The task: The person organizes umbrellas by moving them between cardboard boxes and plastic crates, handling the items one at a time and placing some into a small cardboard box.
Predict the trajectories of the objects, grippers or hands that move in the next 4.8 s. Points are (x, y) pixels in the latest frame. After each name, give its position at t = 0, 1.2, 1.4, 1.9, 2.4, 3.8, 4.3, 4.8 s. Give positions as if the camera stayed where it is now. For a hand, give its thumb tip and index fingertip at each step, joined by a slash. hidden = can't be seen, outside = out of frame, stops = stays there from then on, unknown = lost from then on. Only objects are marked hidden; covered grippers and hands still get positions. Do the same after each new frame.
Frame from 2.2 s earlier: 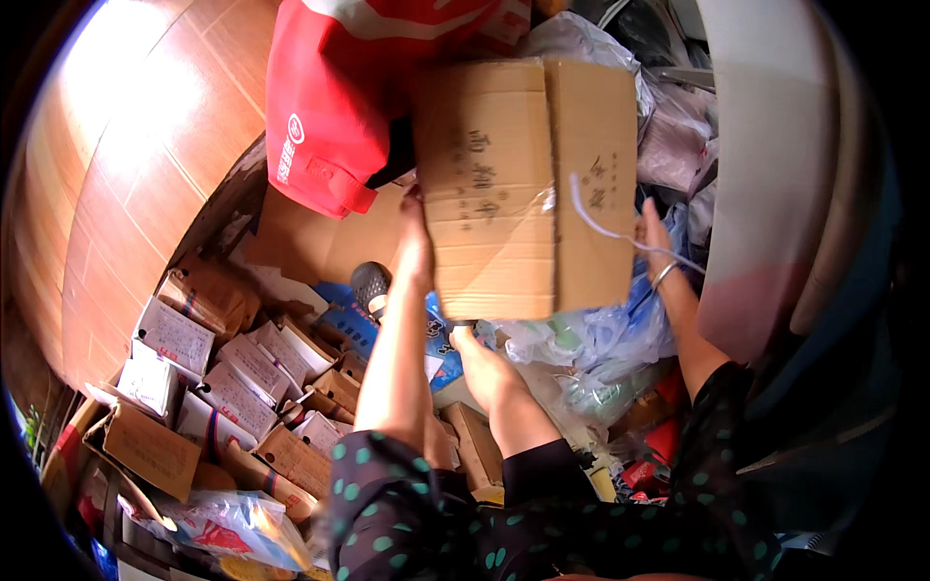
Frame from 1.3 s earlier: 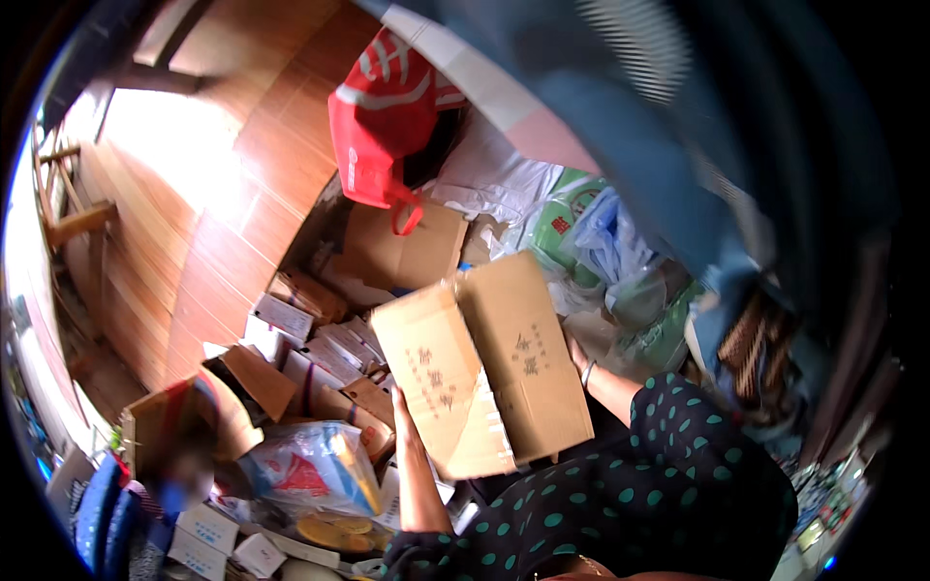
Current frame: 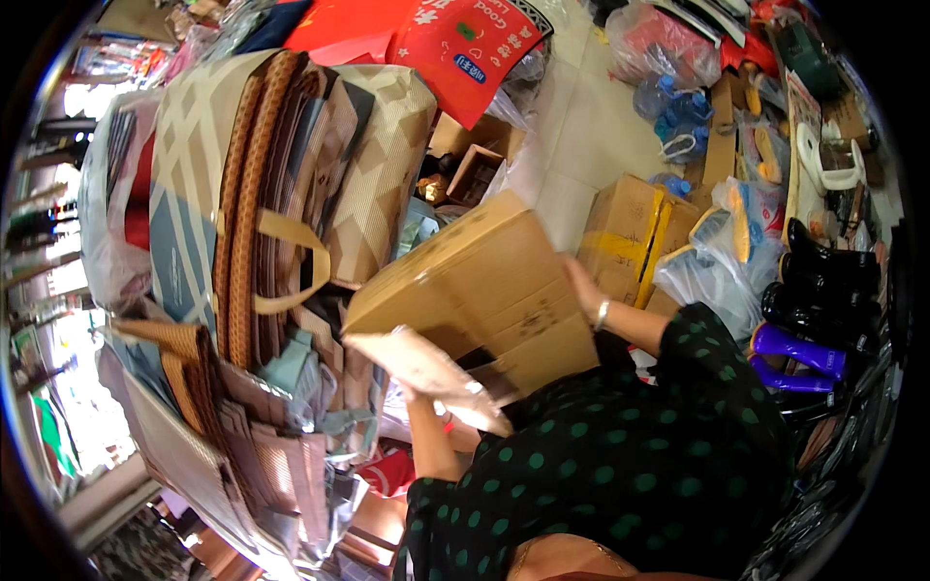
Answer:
brown cardboard box of umbrellas: (472, 312) (617, 28) outside outside outside outside outside outside
left hand: (399, 350)/(417, 330) (518, 5)/(539, 20) outside outside outside outside (208, 11)/(214, 8) (202, 5)/(208, 2)
right hand: (560, 257)/(539, 267) (686, 36)/(668, 38) outside outside outside outside outside outside

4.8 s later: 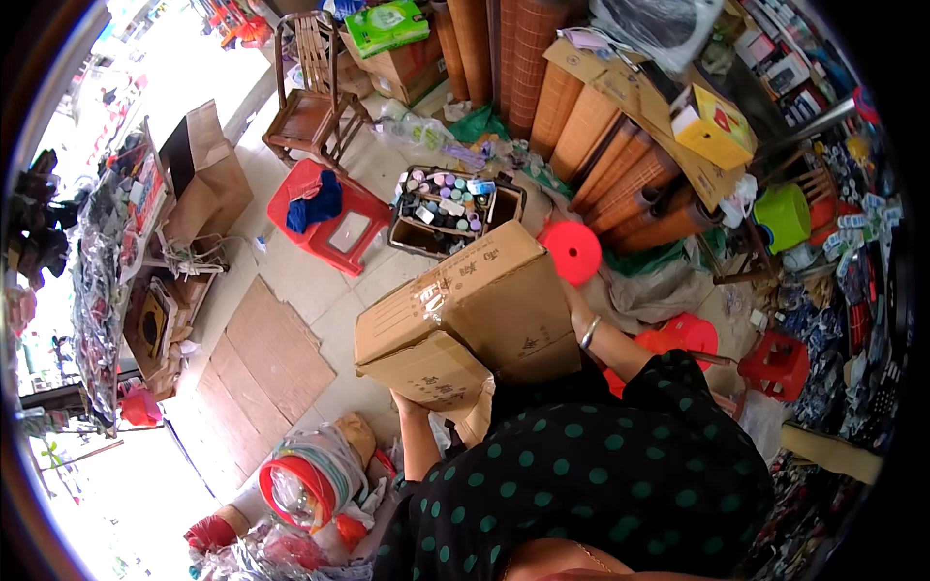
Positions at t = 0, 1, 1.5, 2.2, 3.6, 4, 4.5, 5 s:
brown cardboard box of umbrellas: (468, 322) (466, 238) (473, 222) (446, 208) (460, 213) (456, 213) stops
left hand: (389, 365)/(406, 348) (404, 277)/(420, 267) (432, 255)/(444, 246) (439, 233)/(422, 245) (473, 244)/(446, 262) (471, 253)/(455, 282) (465, 258)/(466, 246) (459, 255)/(461, 241)
right hand: (545, 276)/(529, 280) (483, 162)/(478, 177) (463, 160)/(461, 174) (449, 165)/(444, 156) (489, 182)/(473, 165) (458, 163)/(445, 154) (457, 125)/(450, 105) (453, 123)/(458, 123)

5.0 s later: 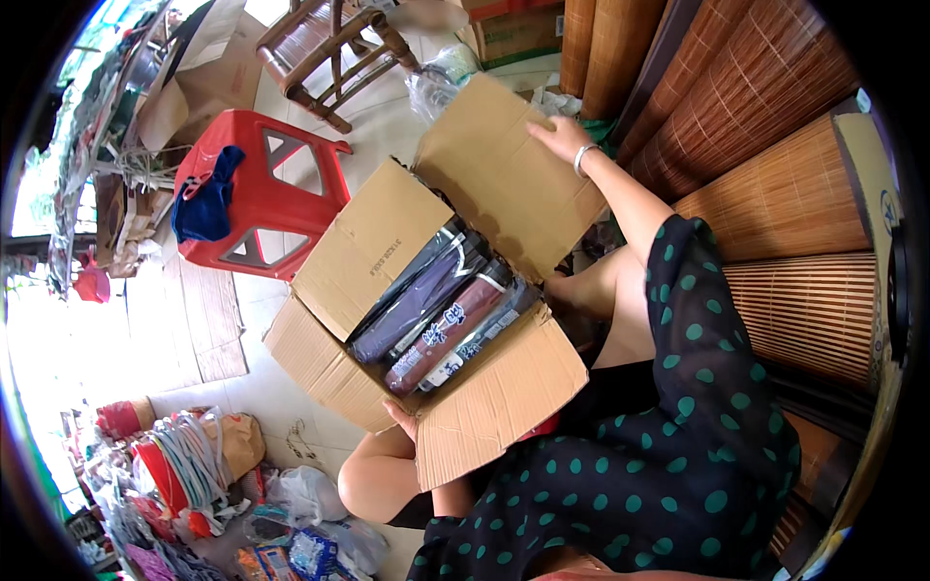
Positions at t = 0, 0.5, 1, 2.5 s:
brown cardboard box of umbrellas: (433, 298) (419, 315) (432, 308) (555, 203)
left hand: (382, 404)/(411, 366) (392, 398)/(415, 372) (423, 413)/(410, 403) (454, 414)/(444, 397)
right hand: (518, 134)/(534, 138) (462, 211)/(460, 207) (493, 193)/(477, 204) (609, 215)/(582, 182)

